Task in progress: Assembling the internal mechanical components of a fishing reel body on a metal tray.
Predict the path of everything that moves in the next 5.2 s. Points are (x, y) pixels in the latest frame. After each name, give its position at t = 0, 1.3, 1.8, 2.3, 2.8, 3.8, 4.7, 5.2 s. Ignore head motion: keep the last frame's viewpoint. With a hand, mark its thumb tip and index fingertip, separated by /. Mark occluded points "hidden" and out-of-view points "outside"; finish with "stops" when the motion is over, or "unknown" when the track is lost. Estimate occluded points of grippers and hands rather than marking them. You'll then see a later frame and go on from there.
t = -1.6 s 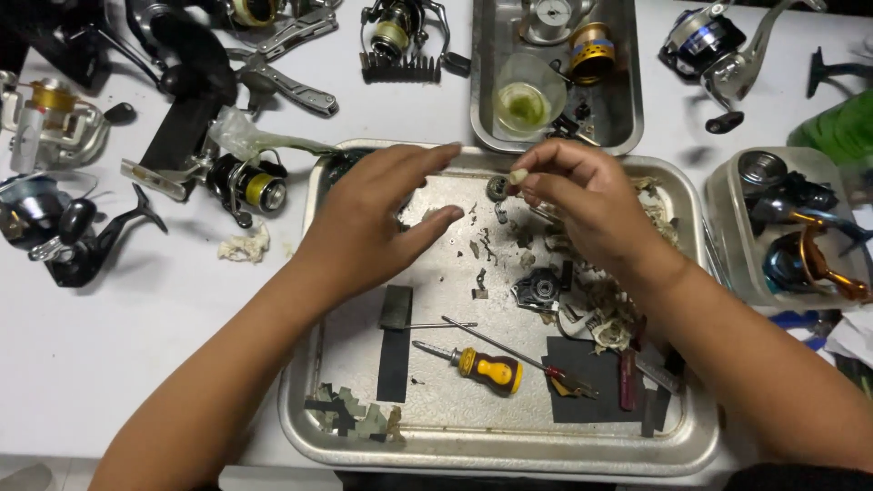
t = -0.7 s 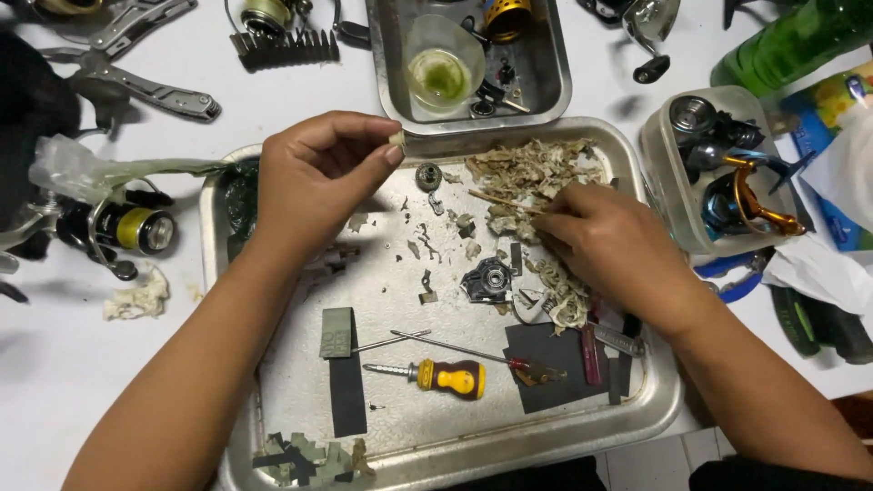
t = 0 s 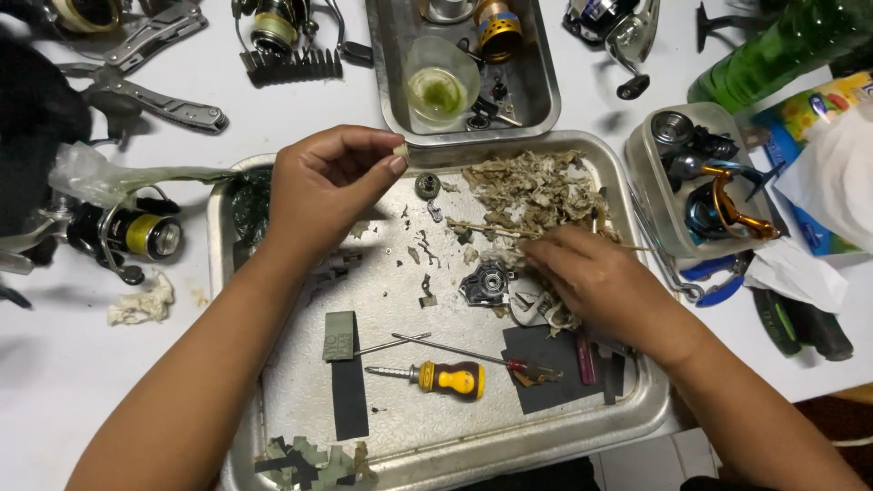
small cream plastic bushing: (401, 150) (394, 144) (385, 142) (382, 142) (381, 138) (376, 134) (379, 135) (370, 134)
small crumpled tissue scrap: hidden hidden hidden (527, 248) (532, 247) (604, 197) (559, 153) (552, 161)
left hand: (404, 169)/(399, 143) (399, 160)/(391, 136) (389, 154)/(380, 134) (390, 153)/(379, 132) (386, 149)/(377, 130) (381, 149)/(372, 128) (389, 149)/(377, 129) (379, 144)/(368, 125)
right hand: (536, 263)/(525, 257) (543, 262)/(531, 260) (547, 259)/(530, 252) (547, 250)/(534, 244) (541, 252)/(538, 250) (614, 197)/(602, 200) (565, 147)/(556, 158) (554, 164)/(550, 167)

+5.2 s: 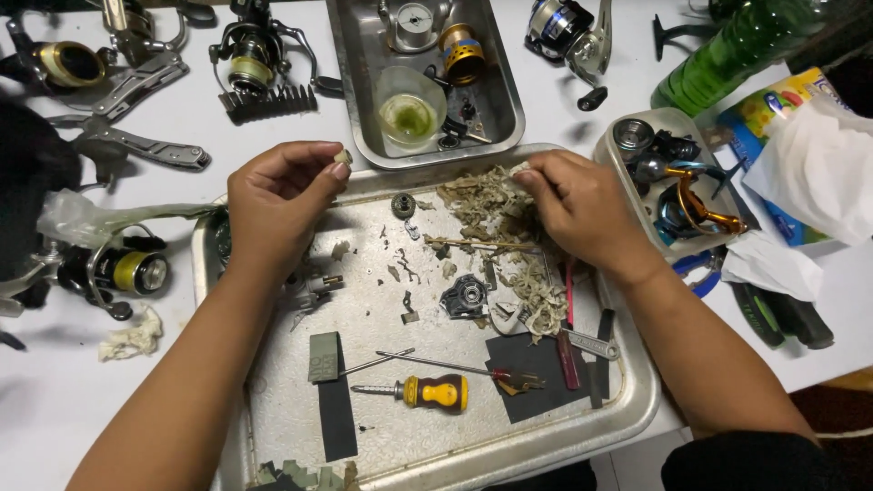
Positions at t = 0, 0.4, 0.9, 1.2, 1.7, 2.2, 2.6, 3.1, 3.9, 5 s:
small cream plastic bushing: (342, 158) (342, 157) (345, 157) (346, 158) (348, 159) (346, 159) (346, 159) (344, 159) (356, 169) (360, 170)
small crumpled tissue scrap: (520, 172) (537, 169) (534, 180) (562, 151) (518, 194) hidden hidden hidden hidden hidden
left hand: (351, 168)/(340, 150) (348, 166)/(337, 147) (351, 168)/(340, 149) (354, 168)/(342, 149) (353, 168)/(344, 151) (350, 169)/(341, 149) (350, 171)/(340, 151) (348, 169)/(337, 149) (358, 180)/(351, 158) (362, 183)/(354, 161)
right hand: (521, 174)/(518, 177) (543, 172)/(532, 164) (539, 183)/(535, 178) (576, 159)/(553, 141) (526, 191)/(507, 190) (551, 237)/(546, 214) (543, 200)/(535, 196) (550, 164)/(536, 158) (512, 186)/(518, 186) (481, 233)/(469, 223)

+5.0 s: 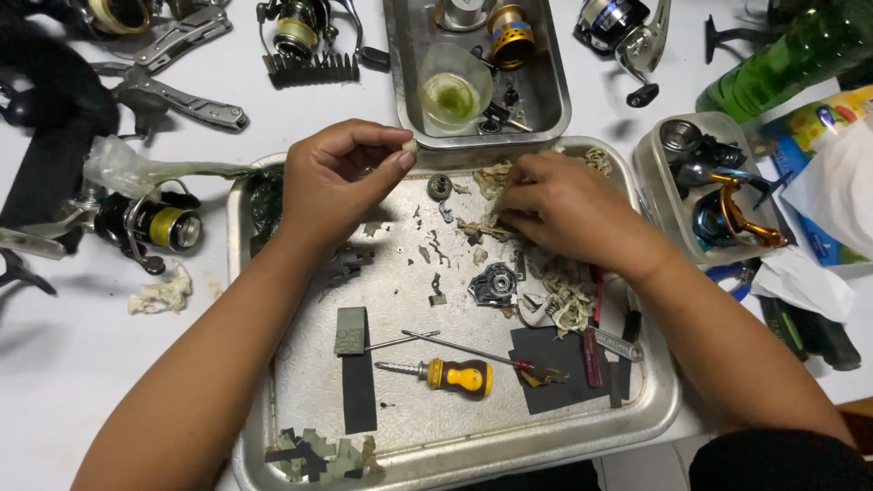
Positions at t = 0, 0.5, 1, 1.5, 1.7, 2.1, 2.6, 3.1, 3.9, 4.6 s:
small cream plastic bushing: (411, 146) (415, 148) (488, 167) (512, 176) (513, 176) (508, 176) (504, 175) (506, 177) (511, 183) (514, 185)
twisted stained tissue strip: (496, 214) (570, 145) (545, 135) (523, 200) (518, 192) (510, 195) (510, 193) (509, 192) (507, 171) (508, 200)
left hand: (411, 159)/(405, 136) (415, 161)/(408, 138) (480, 182)/(482, 157) (513, 183)/(514, 163) (508, 183)/(509, 165) (498, 179)/(500, 166) (496, 179)/(494, 161) (501, 181)/(502, 159) (507, 190)/(508, 167) (510, 180)/(507, 158)
right hand: (518, 222)/(507, 211) (585, 142)/(579, 137) (553, 144)/(553, 124) (517, 186)/(522, 175) (517, 180)/(517, 173) (515, 179)/(515, 179) (510, 179)/(506, 171) (508, 182)/(512, 165) (513, 189)/(518, 171) (513, 196)/(513, 168)

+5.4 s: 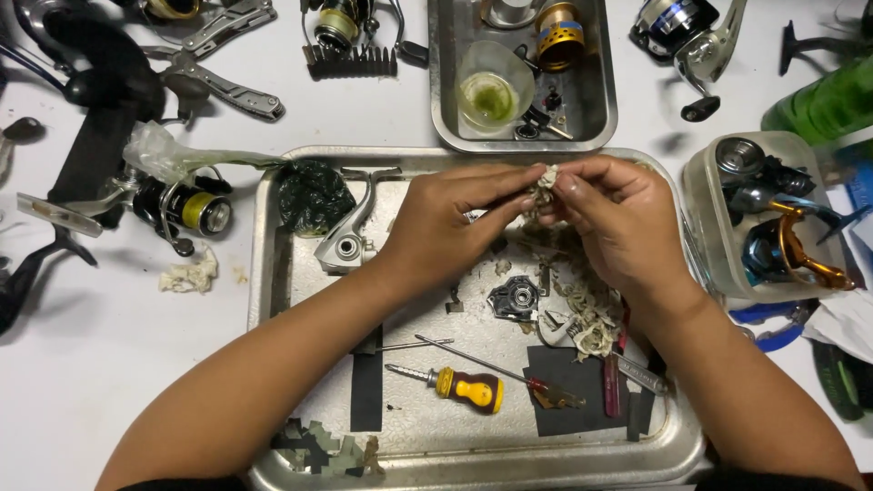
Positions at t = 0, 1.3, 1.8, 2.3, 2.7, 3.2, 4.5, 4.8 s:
small cream plastic bushing: (544, 183) (532, 189) (530, 192) (530, 194) (526, 191) (533, 186) (525, 176) (523, 177)
twisted stained tissue strip: (543, 194) (524, 202) (522, 205) (521, 208) (520, 207) (528, 198) (537, 197) (539, 192)
left hand: (532, 205)/(540, 173) (538, 198)/(536, 180) (529, 191)/(533, 190) (529, 196)/(533, 190) (524, 196)/(529, 187) (525, 192)/(530, 176) (527, 189)/(530, 165) (535, 199)/(545, 180)
right hand: (561, 180)/(558, 172) (543, 188)/(544, 178) (539, 191)/(543, 187) (542, 192)/(544, 186) (538, 189)/(538, 177) (546, 185)/(544, 166) (542, 187)/(545, 161) (523, 198)/(543, 169)

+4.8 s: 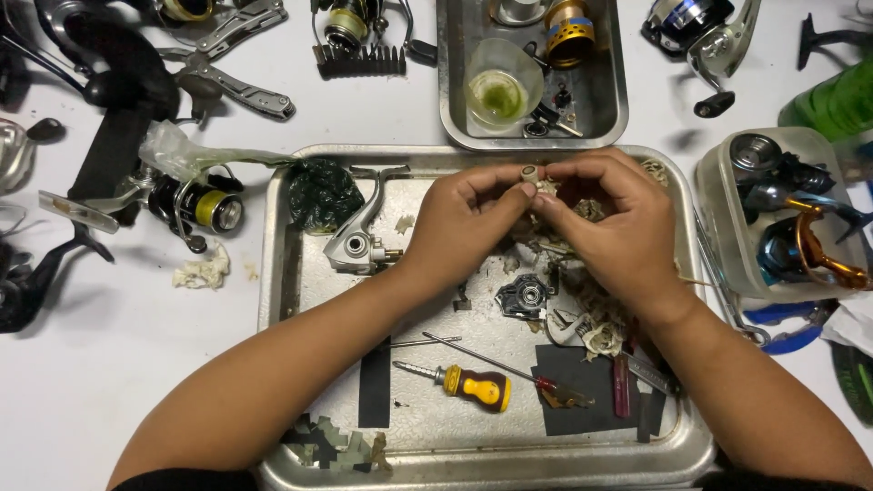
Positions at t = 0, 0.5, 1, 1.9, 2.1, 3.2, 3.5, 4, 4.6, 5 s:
small cream plastic bushing: (529, 175) (535, 173) (542, 186) (531, 190) (531, 192) (537, 203) (560, 167) (630, 128) (710, 108) (775, 86)
twisted stained tissue strip: (546, 190) (551, 191) (548, 197) (567, 173) (557, 181) hidden hidden hidden hidden hidden
left hand: (541, 197)/(552, 177) (532, 188)/(540, 160) (542, 194)/(557, 170) (532, 203)/(538, 173) (530, 203)/(540, 166) (531, 213)/(538, 147) (506, 164)/(515, 156) (538, 216)/(554, 181) (585, 185)/(568, 189) (552, 196)/(558, 202)
right hand: (529, 195)/(550, 166) (561, 179)/(567, 161) (548, 190)/(553, 181) (589, 161)/(577, 147) (576, 176)/(566, 164) (552, 204)/(551, 204) (573, 173)/(565, 173) (653, 126)/(645, 123) (740, 103)/(738, 98) (820, 82)/(808, 77)

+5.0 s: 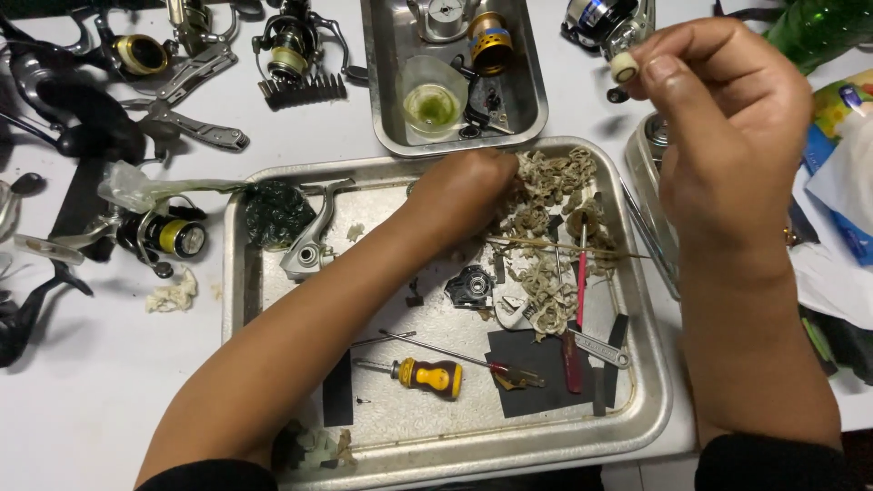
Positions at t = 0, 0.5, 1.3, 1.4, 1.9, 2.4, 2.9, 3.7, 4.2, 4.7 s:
small cream plastic bushing: (623, 67) (695, 37) (760, 13) (775, 9) (787, 6) (793, 4) outside hidden hidden hidden
left hand: (494, 192)/(498, 196) (493, 190)/(495, 189) (530, 185)/(515, 185) (533, 190)/(517, 185) (511, 191)/(507, 198) (520, 180)/(517, 181) (523, 178)/(518, 180) (550, 177)/(524, 177) (527, 175)/(531, 165) (540, 177)/(526, 181)
right hand: (657, 58)/(647, 55) (739, 34)/(727, 34) (803, 21)/(792, 8) (818, 15)/outside (832, 22)/(811, 14) (820, 16)/(805, 6) outside/(830, 16) outside/(864, 20) outside outside/(858, 28)

